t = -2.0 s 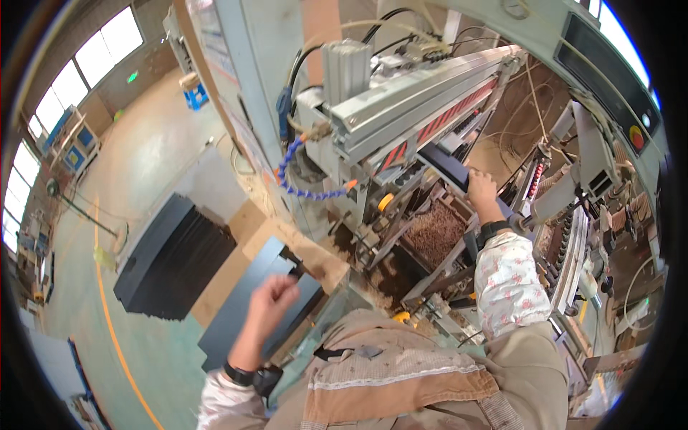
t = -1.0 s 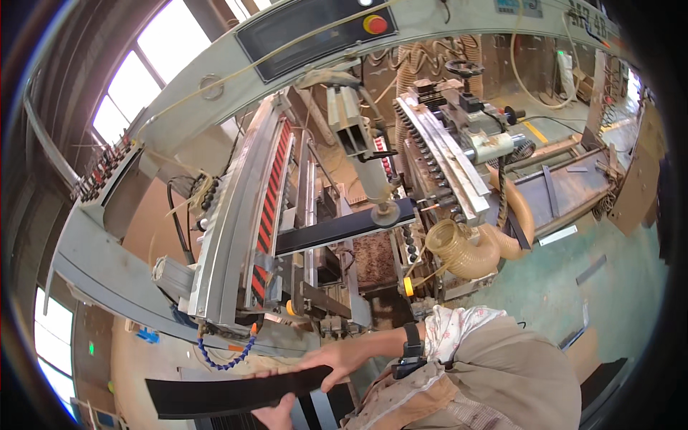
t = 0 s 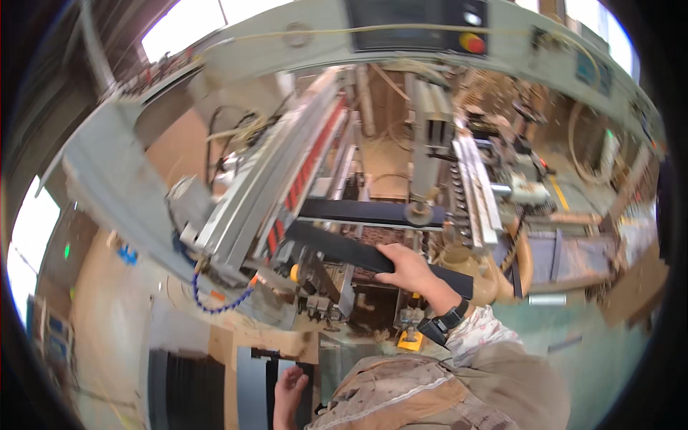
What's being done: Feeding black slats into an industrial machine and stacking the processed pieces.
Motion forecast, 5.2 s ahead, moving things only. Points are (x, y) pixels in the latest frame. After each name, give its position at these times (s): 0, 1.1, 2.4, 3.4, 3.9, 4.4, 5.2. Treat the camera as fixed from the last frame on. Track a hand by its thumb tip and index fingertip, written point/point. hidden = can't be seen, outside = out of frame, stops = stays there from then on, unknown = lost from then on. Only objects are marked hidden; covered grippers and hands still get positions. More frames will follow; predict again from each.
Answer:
long black slat: (371, 212) (371, 212) (200, 404) (193, 375) (155, 409) (166, 398) (159, 394)
long black slat: (376, 258) (356, 208) (353, 209) (367, 212) (354, 206) (362, 206) (359, 214)
left hand: (305, 378)/(297, 369) (347, 304)/(350, 297) (196, 411)/(199, 402) (199, 398)/(190, 391) (160, 409)/(161, 408) (158, 402)/(165, 398) (306, 407)/(279, 396)
right hand: (380, 276)/(381, 246) (363, 221)/(355, 203) (376, 218)/(358, 197) (351, 213)/(354, 207) (381, 213)/(363, 189) (382, 212)/(367, 189) (366, 216)/(357, 194)

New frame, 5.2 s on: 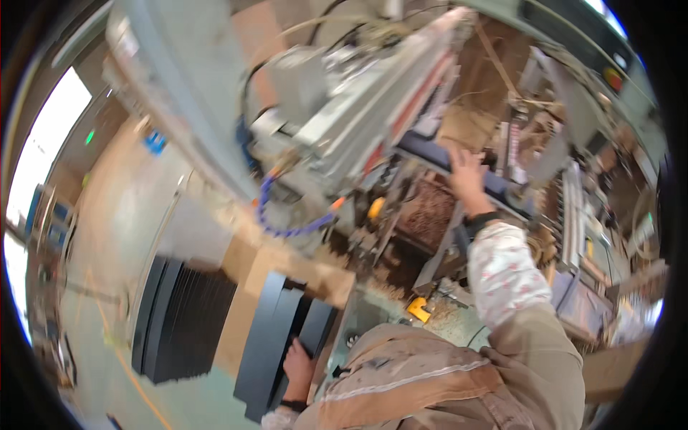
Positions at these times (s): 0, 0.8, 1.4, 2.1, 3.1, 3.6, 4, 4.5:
long black slat: (461, 170) (477, 175) (477, 175) (477, 175) (449, 205) (298, 310) (162, 326) (157, 317)
long black slat: (283, 355) (363, 320) (467, 263) (486, 200) (466, 188) (455, 162) (462, 162) (466, 161)
left hand: (320, 355)/(295, 336) (342, 308)/(311, 272) (341, 318)/(335, 301) (355, 316)/(352, 304) (453, 212)/(456, 216) (302, 315)/(314, 314) (165, 337)/(170, 335) (190, 322)/(201, 326)
right hand: (456, 174)/(456, 149) (379, 330)/(359, 284) (434, 278)/(440, 238) (472, 216)/(478, 191) (457, 202)/(450, 178) (462, 179)/(455, 151) (466, 176)/(461, 148) (464, 173)/(464, 146)

